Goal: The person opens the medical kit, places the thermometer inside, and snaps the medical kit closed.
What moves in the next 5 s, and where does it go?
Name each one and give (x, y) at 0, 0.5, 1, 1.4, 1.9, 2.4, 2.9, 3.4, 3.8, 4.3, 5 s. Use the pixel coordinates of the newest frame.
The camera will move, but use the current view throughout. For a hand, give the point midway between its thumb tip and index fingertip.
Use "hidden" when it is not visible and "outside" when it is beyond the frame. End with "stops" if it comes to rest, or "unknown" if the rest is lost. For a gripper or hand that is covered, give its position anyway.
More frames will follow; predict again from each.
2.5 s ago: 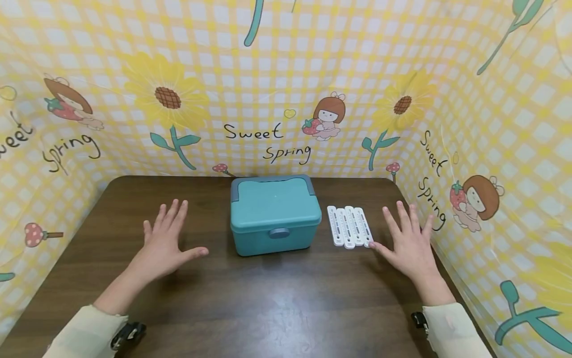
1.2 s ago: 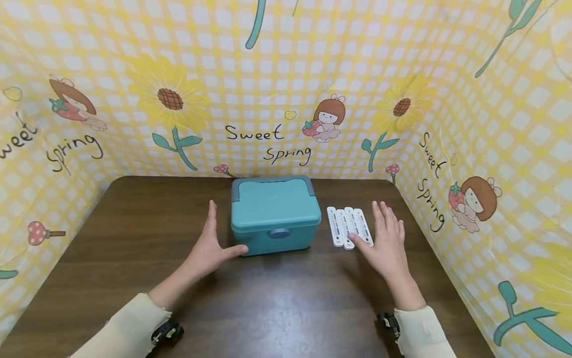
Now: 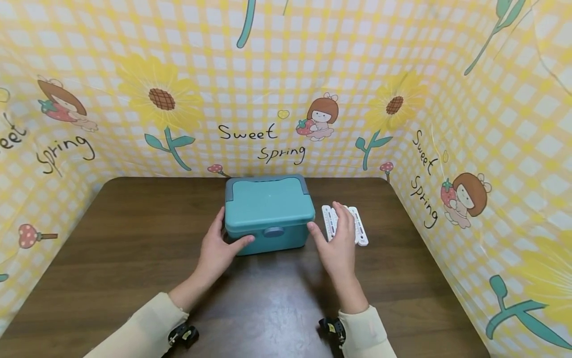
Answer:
right hand: (311, 212) (299, 213) (287, 217) (274, 223) (268, 224) (267, 223) (268, 222) (268, 222) (269, 223) (271, 228) (268, 232)

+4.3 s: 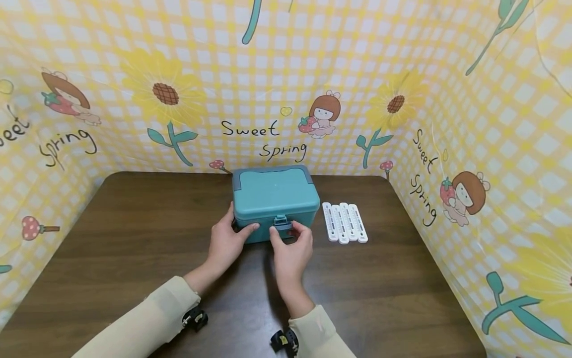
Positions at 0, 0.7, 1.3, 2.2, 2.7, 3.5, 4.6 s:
left hand: (237, 210) (237, 209) (237, 209) (233, 211) (232, 207) (232, 209) (230, 186)
right hand: (273, 224) (270, 228) (274, 231) (314, 219) (307, 210) (307, 209) (312, 186)

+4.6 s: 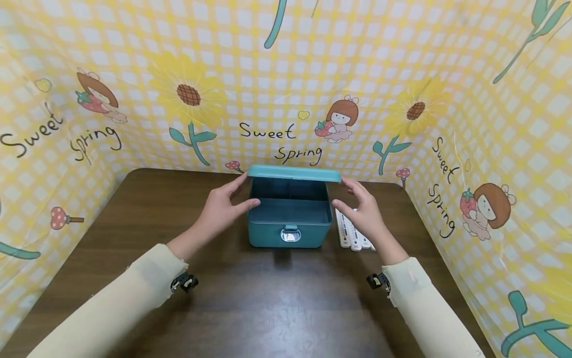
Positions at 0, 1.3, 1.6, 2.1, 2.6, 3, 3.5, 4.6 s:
right hand: (327, 190) (316, 180) (315, 180) (315, 187) (315, 189) (315, 190) (316, 191) (323, 195)

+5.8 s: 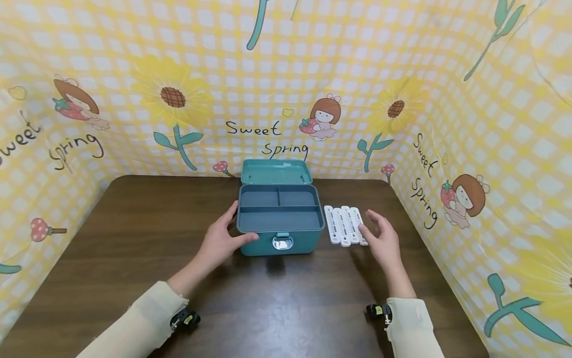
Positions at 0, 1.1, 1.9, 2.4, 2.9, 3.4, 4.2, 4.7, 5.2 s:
thermometer in white case: (359, 225) (359, 225) (370, 223) (368, 214) (366, 207) (359, 194) (351, 188) (330, 192) (320, 197)
right hand: (353, 218) (355, 233) (355, 239) (363, 231) (362, 223) (361, 211) (351, 201) (338, 201) (328, 203)

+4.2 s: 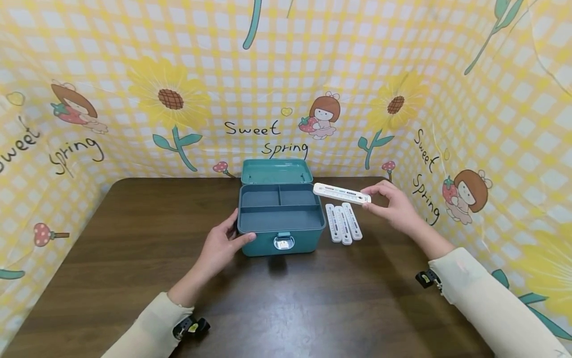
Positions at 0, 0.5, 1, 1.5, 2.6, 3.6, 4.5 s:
thermometer in white case: (342, 194) (328, 198) (320, 205) (314, 209) (292, 211) (276, 213) (267, 215)
right hand: (351, 200) (339, 199) (329, 202) (323, 206) (303, 209) (287, 213) (279, 215)

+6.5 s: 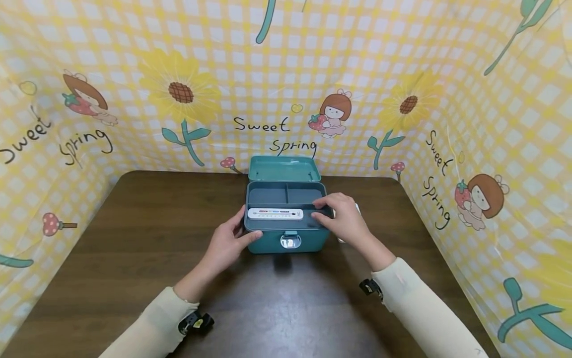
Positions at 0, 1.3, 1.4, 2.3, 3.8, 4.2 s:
thermometer in white case: (357, 209) (357, 209) (357, 209) (363, 225) (371, 217) (378, 209)
right hand: (303, 209) (352, 211) (354, 212) (358, 227) (364, 229) (371, 224)

